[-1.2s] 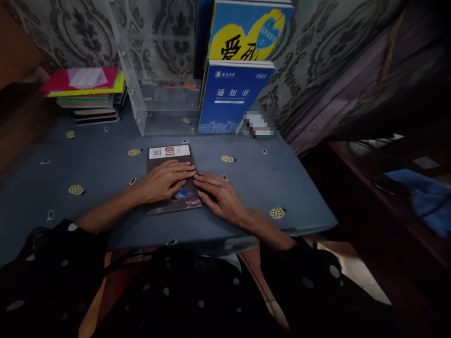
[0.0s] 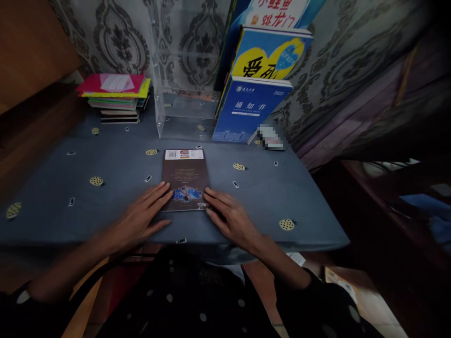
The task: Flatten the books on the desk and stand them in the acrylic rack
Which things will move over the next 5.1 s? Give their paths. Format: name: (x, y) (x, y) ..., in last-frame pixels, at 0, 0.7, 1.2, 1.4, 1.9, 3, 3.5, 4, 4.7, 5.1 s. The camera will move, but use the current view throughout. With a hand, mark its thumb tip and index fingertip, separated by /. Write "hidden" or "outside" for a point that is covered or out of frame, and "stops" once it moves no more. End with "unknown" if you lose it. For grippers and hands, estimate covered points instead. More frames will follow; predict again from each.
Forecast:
paperback with blue illustrated front and brown back: (185, 177) (188, 214) (193, 190) (196, 176) (197, 173) (198, 178) (198, 179) (198, 179) stops
left hand: (168, 217)/(175, 191) (151, 242)/(175, 233) (163, 215)/(184, 206) (170, 197)/(190, 189) (174, 170)/(184, 165) (188, 156)/(194, 151) (200, 155)/(207, 150) (208, 154)/(216, 150) (210, 161)/(220, 159) (212, 173)/(223, 171)
right hand: (209, 210)/(199, 195) (226, 245)/(211, 232) (223, 214)/(210, 200) (224, 197)/(211, 185) (211, 193)/(209, 182) (195, 164)/(195, 150) (202, 164)/(204, 151) (206, 171)/(207, 156) (213, 181)/(210, 166) (217, 193)/(213, 175)

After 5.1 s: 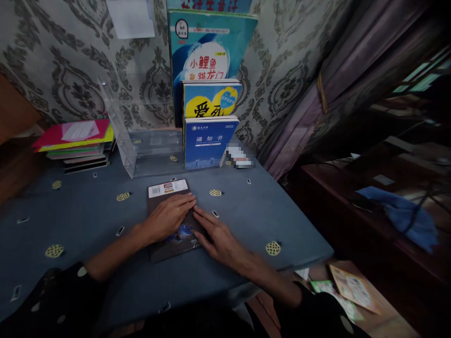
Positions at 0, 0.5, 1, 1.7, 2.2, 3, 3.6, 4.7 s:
paperback with blue illustrated front and brown back: (173, 216) (172, 214) (171, 215) (172, 212) (172, 215) (179, 258) (172, 190) (172, 214)
left hand: (187, 210)/(198, 204) (191, 227)/(204, 219) (194, 243)/(210, 234) (180, 258)/(202, 244) (144, 263)/(168, 248) (135, 319)/(164, 301) (150, 197)/(154, 191) (161, 197)/(161, 184)
right hand: (195, 232)/(188, 212) (204, 248)/(193, 230) (207, 246)/(196, 248) (209, 253)/(197, 250) (199, 247)/(191, 231) (218, 293)/(197, 288) (194, 197)/(195, 202) (187, 210)/(185, 196)

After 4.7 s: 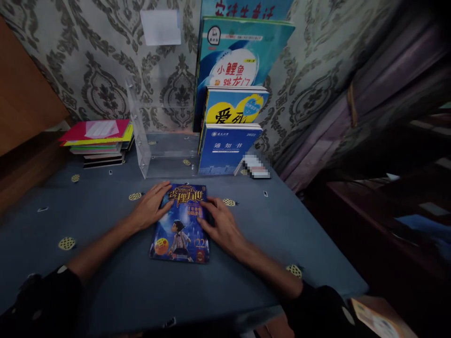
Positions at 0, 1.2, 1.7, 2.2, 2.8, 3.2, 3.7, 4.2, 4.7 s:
paperback with blue illustrated front and brown back: (183, 220) (187, 224) (188, 223) (186, 224) (187, 226) (188, 224) (162, 215) (157, 207) (156, 205)
left hand: (173, 200)/(173, 187) (189, 196)/(196, 188) (195, 193)/(205, 188) (194, 194)/(204, 188) (195, 196)/(205, 191) (196, 197)/(206, 191) (172, 191)/(185, 186) (167, 184)/(180, 180) (168, 191)/(181, 187)
right hand: (199, 218)/(197, 203) (200, 202)/(194, 191) (200, 203)/(195, 192) (200, 206)/(195, 194) (197, 219)/(197, 198) (207, 272)/(200, 208) (171, 256)/(171, 199) (166, 241)/(167, 196) (165, 240)/(167, 204)

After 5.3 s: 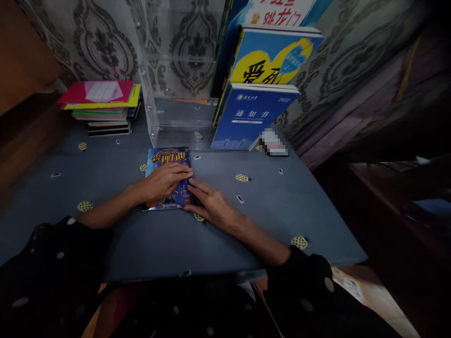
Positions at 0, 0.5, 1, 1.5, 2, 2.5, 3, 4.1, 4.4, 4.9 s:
paperback with blue illustrated front and brown back: (168, 177) (169, 176) (167, 177) (169, 177) (166, 177) (167, 177) (169, 178) (179, 186) (180, 191) (179, 191)
left hand: (180, 179)/(194, 177) (180, 201)/(197, 199) (169, 213)/(198, 208) (141, 223)/(166, 214) (132, 223)/(156, 210) (135, 222)/(156, 207) (147, 197)/(153, 183) (187, 187)/(179, 178) (188, 194)/(185, 188) (186, 193)/(186, 193)
right hand: (183, 207)/(181, 190) (185, 207)/(183, 185) (188, 211)/(183, 193) (188, 210)/(183, 193) (153, 226)/(144, 204) (151, 183)/(148, 165) (176, 177)/(179, 161) (198, 176)/(195, 180) (197, 182)/(194, 187) (196, 181)/(191, 182)

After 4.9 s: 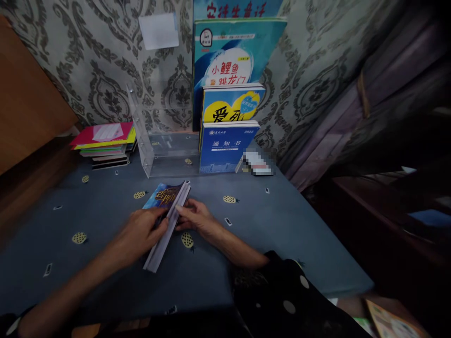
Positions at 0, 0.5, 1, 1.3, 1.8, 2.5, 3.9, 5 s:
paperback with blue illustrated front and brown back: (163, 217) (158, 218) (178, 195) (188, 190) (232, 132) (227, 145) stops
left hand: (169, 218)/(172, 218) (148, 203)/(150, 195) (161, 198)/(166, 187) (170, 200)/(171, 198) (207, 142)/(208, 142) (208, 151)/(206, 146) (204, 143)/(203, 132) (164, 198)/(175, 198)
right hand: (175, 207)/(176, 207) (179, 207)/(177, 201) (208, 201)/(196, 190) (219, 200)/(208, 187) (256, 139)/(253, 121) unknown

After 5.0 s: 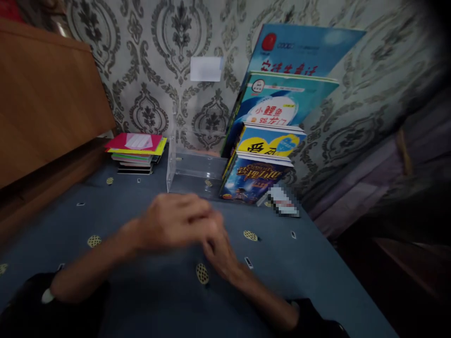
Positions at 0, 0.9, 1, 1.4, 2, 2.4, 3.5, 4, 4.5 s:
thin pink booklet: (135, 142) (134, 140) (135, 142) (132, 149) (123, 218) (127, 232) (202, 262) stops
left hand: (197, 227)/(206, 228) (150, 154)/(155, 148) (151, 155)/(154, 148) (135, 163)/(145, 157) (104, 198)/(105, 188) (124, 205)/(126, 193) (178, 226)/(181, 219) (179, 226)/(183, 218) (180, 224)/(185, 216)

